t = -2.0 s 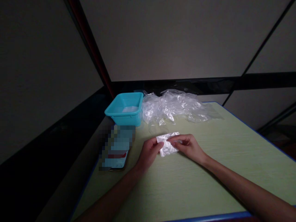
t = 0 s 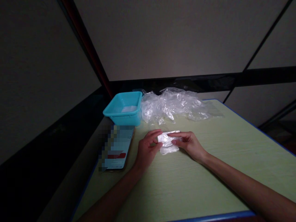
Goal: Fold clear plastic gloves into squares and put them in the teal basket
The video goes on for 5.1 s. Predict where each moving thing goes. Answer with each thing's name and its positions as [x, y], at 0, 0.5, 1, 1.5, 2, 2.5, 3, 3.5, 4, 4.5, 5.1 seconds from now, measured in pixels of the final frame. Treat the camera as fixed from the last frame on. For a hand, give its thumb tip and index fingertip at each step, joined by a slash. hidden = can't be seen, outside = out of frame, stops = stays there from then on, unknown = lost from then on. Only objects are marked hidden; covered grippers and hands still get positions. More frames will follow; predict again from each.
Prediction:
folded clear plastic glove: [168, 142] [169, 142] [169, 142] [169, 142] [169, 141] [174, 139] [170, 139] [177, 151] [174, 147] [171, 145] [170, 144]
left hand: [163, 143]/[165, 134] [163, 144]/[163, 134] [164, 144]/[163, 131] [164, 145]/[160, 126] [163, 145]/[159, 130] [169, 147]/[162, 130] [164, 143]/[157, 127] [159, 135]/[161, 134] [164, 143]/[159, 131] [163, 143]/[158, 132] [161, 147]/[159, 135]
right hand: [171, 143]/[168, 135] [171, 142]/[167, 134] [171, 143]/[167, 129] [172, 144]/[169, 128] [173, 143]/[171, 124] [176, 140]/[176, 118] [173, 143]/[170, 127] [176, 146]/[179, 145] [178, 130]/[171, 128] [172, 139]/[172, 129] [171, 139]/[170, 136]

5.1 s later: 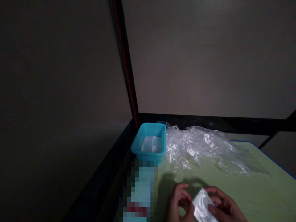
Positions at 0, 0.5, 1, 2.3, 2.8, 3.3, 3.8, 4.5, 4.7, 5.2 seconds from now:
folded clear plastic glove: [203, 208] hidden hidden [152, 151] [152, 148] stops

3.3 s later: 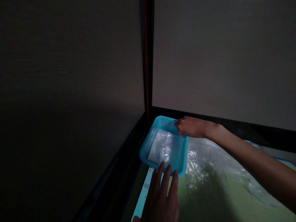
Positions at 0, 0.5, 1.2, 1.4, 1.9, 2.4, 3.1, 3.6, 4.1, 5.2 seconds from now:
left hand: [168, 193]/[177, 172] [167, 193]/[177, 172] [168, 193]/[177, 173] [168, 193]/[178, 173] [166, 188]/[178, 171] [166, 189]/[178, 169] [166, 189]/[178, 168] [166, 188]/[178, 169] [169, 189]/[179, 169] [196, 216]/[208, 203]
right hand: [182, 132]/[183, 136] [178, 132]/[169, 135] [172, 144]/[167, 141] [173, 144]/[167, 143] [174, 148]/[167, 146] [172, 138]/[166, 141] [175, 148]/[165, 146] [165, 148]/[163, 145] [174, 133]/[166, 135] outside

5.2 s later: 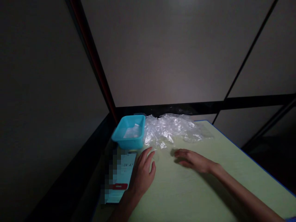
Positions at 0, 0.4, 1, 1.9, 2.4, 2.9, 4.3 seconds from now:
clear plastic glove: [161, 142] [161, 142] [164, 154] [169, 169] [168, 168] [171, 167] [186, 181]
left hand: [151, 162]/[156, 152] [159, 169]/[165, 159] [163, 174]/[168, 163] [169, 168]/[168, 173] [149, 151]/[155, 150] [164, 162]/[153, 150] [168, 179]/[177, 172]
right hand: [179, 163]/[173, 158] [173, 171]/[166, 158] [174, 183]/[167, 181] [177, 174]/[168, 164] [180, 165]/[177, 157] [181, 165]/[177, 155] [190, 154]/[185, 148]

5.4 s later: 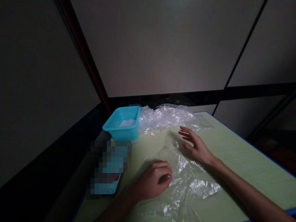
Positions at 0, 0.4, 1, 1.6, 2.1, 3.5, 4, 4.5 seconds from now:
clear plastic glove: [180, 176] [177, 179] [176, 176] [180, 173] [178, 171] [175, 170] [175, 169] [178, 169]
left hand: [171, 179]/[175, 182] [167, 179]/[172, 158] [168, 180]/[168, 155] [186, 160]/[177, 142] [174, 158]/[169, 144] [163, 160]/[159, 145] [161, 159]/[157, 143] [195, 148]/[185, 135]
right hand: [184, 143]/[180, 132] [177, 154]/[168, 149] [175, 153]/[173, 138] [179, 147]/[175, 137] [181, 145]/[177, 136] [185, 145]/[177, 136] [186, 145]/[178, 135] [185, 146]/[177, 138]

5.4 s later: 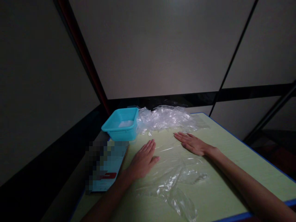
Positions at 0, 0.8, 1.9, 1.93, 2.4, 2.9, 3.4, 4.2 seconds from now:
left hand: [158, 158]/[156, 144] [160, 156]/[154, 143] [185, 172]/[181, 151] [182, 172]/[179, 152] [162, 174]/[159, 152] [162, 174]/[159, 151] [182, 183]/[175, 154] [160, 184]/[158, 155]
right hand: [182, 144]/[174, 136] [188, 167]/[181, 146] [191, 170]/[183, 148] [191, 170]/[183, 148] [192, 164]/[188, 142] [182, 202]/[177, 164] [186, 204]/[181, 165] [186, 204]/[181, 165]

